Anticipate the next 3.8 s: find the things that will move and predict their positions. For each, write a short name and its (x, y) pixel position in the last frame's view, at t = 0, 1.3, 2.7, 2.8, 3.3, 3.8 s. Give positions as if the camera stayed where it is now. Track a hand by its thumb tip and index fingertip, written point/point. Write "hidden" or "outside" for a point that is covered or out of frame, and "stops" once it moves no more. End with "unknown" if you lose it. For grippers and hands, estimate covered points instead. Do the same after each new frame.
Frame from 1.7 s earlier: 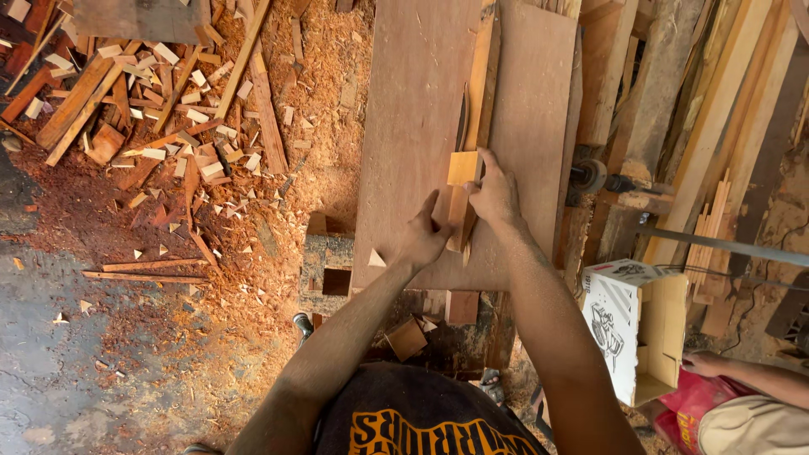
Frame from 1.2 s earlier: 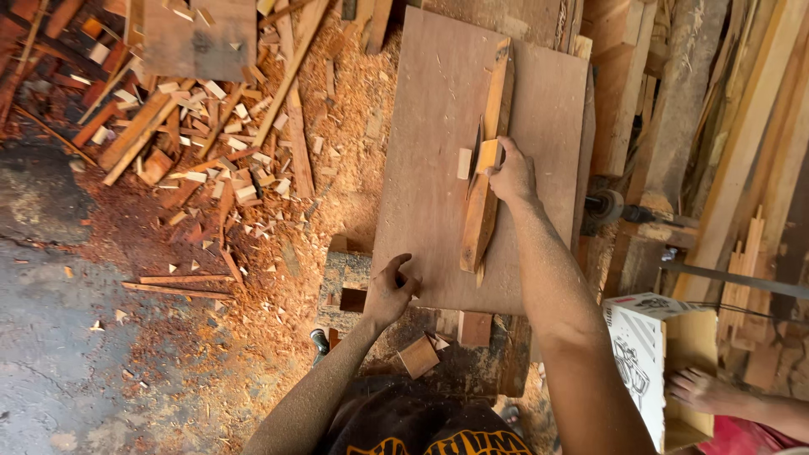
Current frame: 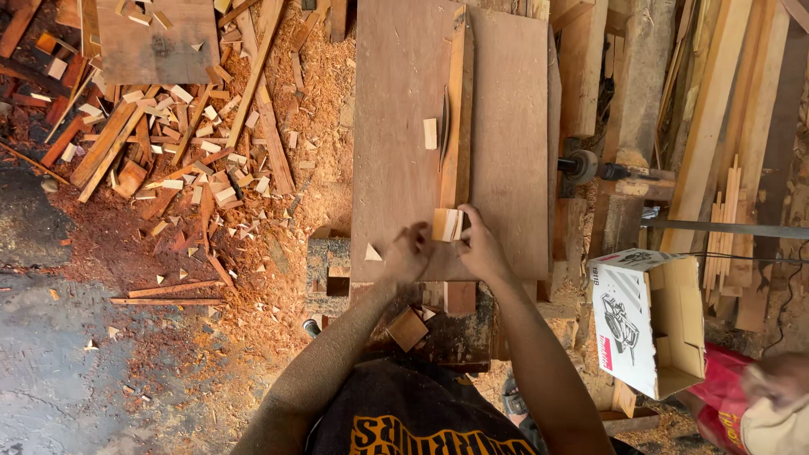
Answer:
yellowish wooden block: (446, 225) (454, 138) (427, 274) (439, 269) (446, 205) (453, 163)
left hand: (428, 243)/(425, 222) (405, 247)/(397, 226) (411, 271)/(420, 270) (419, 264)/(428, 263) (418, 243)/(421, 238) (395, 237)/(400, 231)
right hand: (456, 245)/(460, 206) (460, 154)/(470, 119) (441, 303)/(454, 260) (439, 298)/(458, 253) (451, 226)/(464, 186) (458, 181)/(472, 143)

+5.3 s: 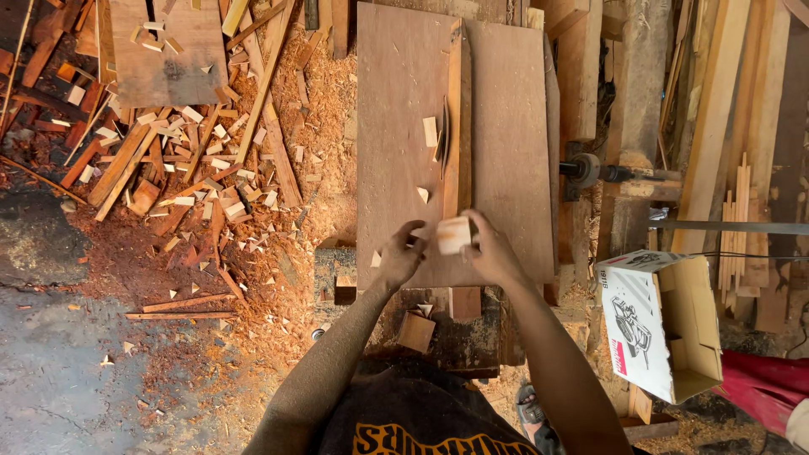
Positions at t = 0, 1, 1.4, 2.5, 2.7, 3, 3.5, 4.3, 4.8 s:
yellowish wooden block: (454, 235) (451, 151) (466, 135) (401, 97) (411, 148) (358, 243) (423, 279) hidden hidden
pale rectangular wood offcut: (431, 131) (431, 131) (431, 131) (431, 131) (431, 170) (399, 278) hidden hidden hidden
left hand: (425, 240)/(427, 229) (382, 236)/(390, 227) (489, 427)/(510, 418) (395, 109)/(389, 108) (401, 144)/(399, 149) (351, 241)/(346, 242) (398, 276)/(399, 268) (379, 315)/(370, 276) (404, 312)/(397, 276)
right hand: (462, 249)/(461, 211) (451, 165)/(464, 129) (470, 148)/(478, 114) (483, 290)/(487, 268) (490, 294)/(492, 275) (479, 286)/(493, 268) (449, 314)/(456, 283) (563, 289)/(563, 281) (568, 308)/(567, 304)

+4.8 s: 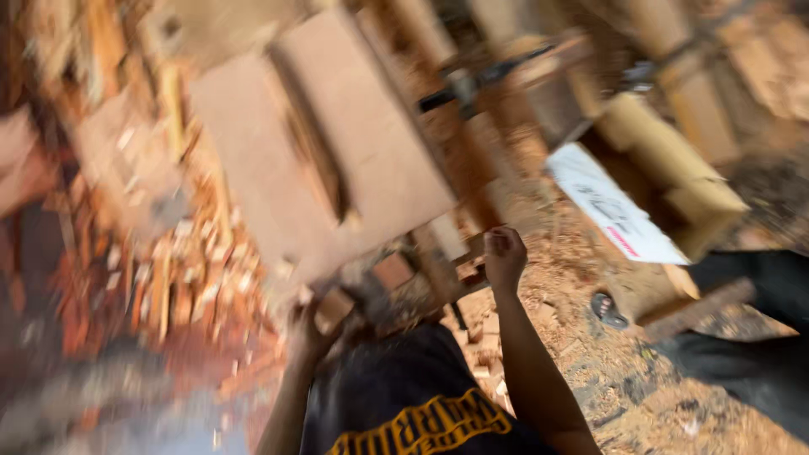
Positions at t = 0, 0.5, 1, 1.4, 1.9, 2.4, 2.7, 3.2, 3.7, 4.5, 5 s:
reddish wooden block: (393, 270) (393, 272) (328, 283) (324, 255) (298, 198) (284, 175) (264, 160) (306, 232) (325, 263) (308, 268) (305, 215)
left hand: (343, 324)/(319, 297) (349, 330)/(328, 311) (326, 288)/(334, 273) (322, 269)/(324, 260) (322, 243)/(302, 217) (285, 245)/(291, 239) (127, 346)/(176, 355) (275, 281)/(278, 272) (277, 285)/(278, 283) (310, 268)/(306, 248) (328, 261)/(302, 233)
right hand: (491, 233)/(492, 230) (393, 288)/(399, 256) (335, 307)/(326, 251) (326, 270)/(322, 232) (305, 212)/(299, 175) (293, 184)/(285, 150) (274, 167)/(265, 136) (314, 238)/(303, 208) (330, 284)/(336, 242) (310, 278)/(287, 243) (320, 227)/(308, 191)

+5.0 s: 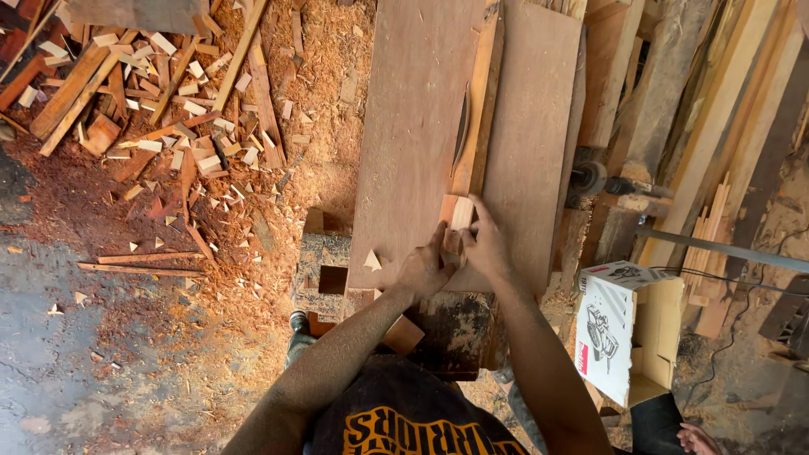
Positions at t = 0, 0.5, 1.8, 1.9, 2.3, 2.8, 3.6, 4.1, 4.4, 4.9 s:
reddish wooden block: (458, 211) (464, 170) (467, 278) (471, 269) (446, 273) (459, 221) (468, 157) (457, 253) (456, 283) (458, 234)
reddish rectangular wood offcut: hidden hidden (448, 271) (365, 218) (214, 104) (114, 27) stops
left hand: (449, 267)/(437, 220) (451, 232)/(427, 193) (439, 273)/(433, 270) (408, 251)/(406, 239) (440, 273)/(440, 255) (449, 264)/(445, 228) (436, 280)/(429, 251) (437, 266)/(442, 261) (445, 270)/(456, 269) (434, 264)/(437, 238)
right hand: (461, 232)/(476, 193) (472, 188)/(485, 152) (461, 292)/(487, 264) (465, 289)/(493, 266) (452, 290)/(470, 257) (464, 235)/(480, 198) (473, 163)/(485, 135) (456, 277)/(477, 253) (473, 292)/(480, 254) (464, 255)/(476, 217)

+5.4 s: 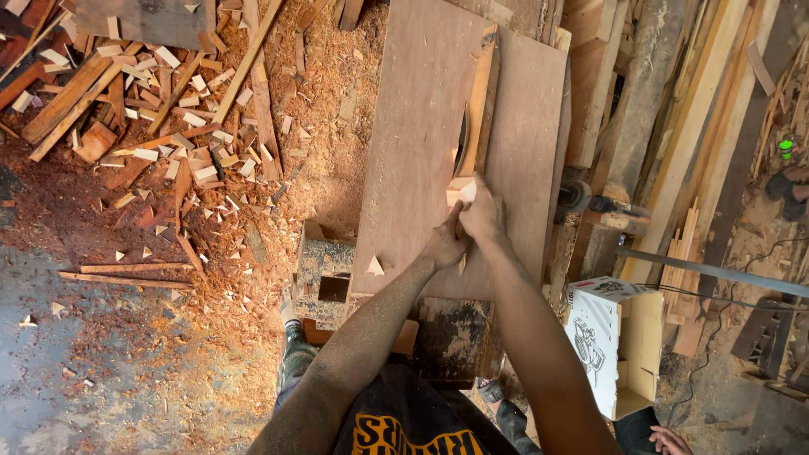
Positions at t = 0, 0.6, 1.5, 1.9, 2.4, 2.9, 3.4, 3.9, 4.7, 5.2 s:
reddish wooden block: (461, 191) (463, 181) (452, 260) (478, 295) (481, 324) (488, 327) (497, 338) (515, 356) hidden hidden
left hand: (466, 237)/(458, 199) (410, 291)/(413, 300) (407, 280)/(403, 271) (451, 301)/(451, 287) (467, 325)/(462, 314) (468, 350)/(466, 350) (477, 341)/(481, 336) (509, 393)/(525, 393) (312, 300)/(269, 271) (411, 339)/(418, 299)
right hand: (467, 204)/(479, 171) (463, 193)/(479, 162) (457, 277)/(470, 245) (474, 314)/(499, 287) (475, 338)/(501, 317) (479, 341)/(506, 319) (481, 348)/(515, 329) (490, 355)/(534, 349) (521, 342)/(536, 327) (516, 336)/(523, 329)

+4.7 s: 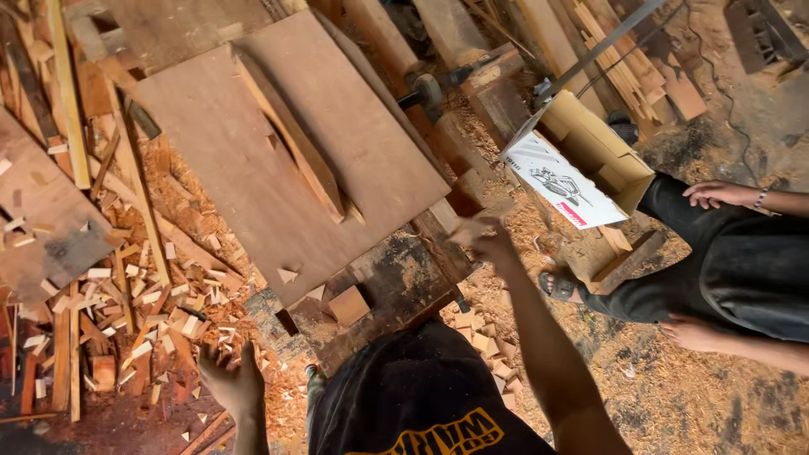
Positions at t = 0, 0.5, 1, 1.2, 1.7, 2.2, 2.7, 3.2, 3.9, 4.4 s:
tan wooden block: (348, 306) (356, 301) (348, 281) (345, 275) (235, 152) (254, 205) (247, 142) (284, 239) (302, 217) (294, 190)
left hand: (252, 343)/(204, 346) (363, 311)/(339, 276) (351, 300)/(328, 274) (342, 286)/(334, 271) (250, 165)/(241, 172) (242, 209)/(244, 206) (264, 151)/(254, 156) (272, 239)/(280, 229) (310, 241)/(307, 230) (327, 236)/(301, 211)
right hand: (474, 240)/(482, 216) (457, 239)/(457, 228) (365, 283)/(356, 259) (363, 274)/(357, 251) (386, 269)/(383, 254) (402, 266)/(403, 255) (401, 271)/(403, 260) (384, 263)/(381, 246) (322, 232)/(308, 194) (312, 201)/(295, 167)

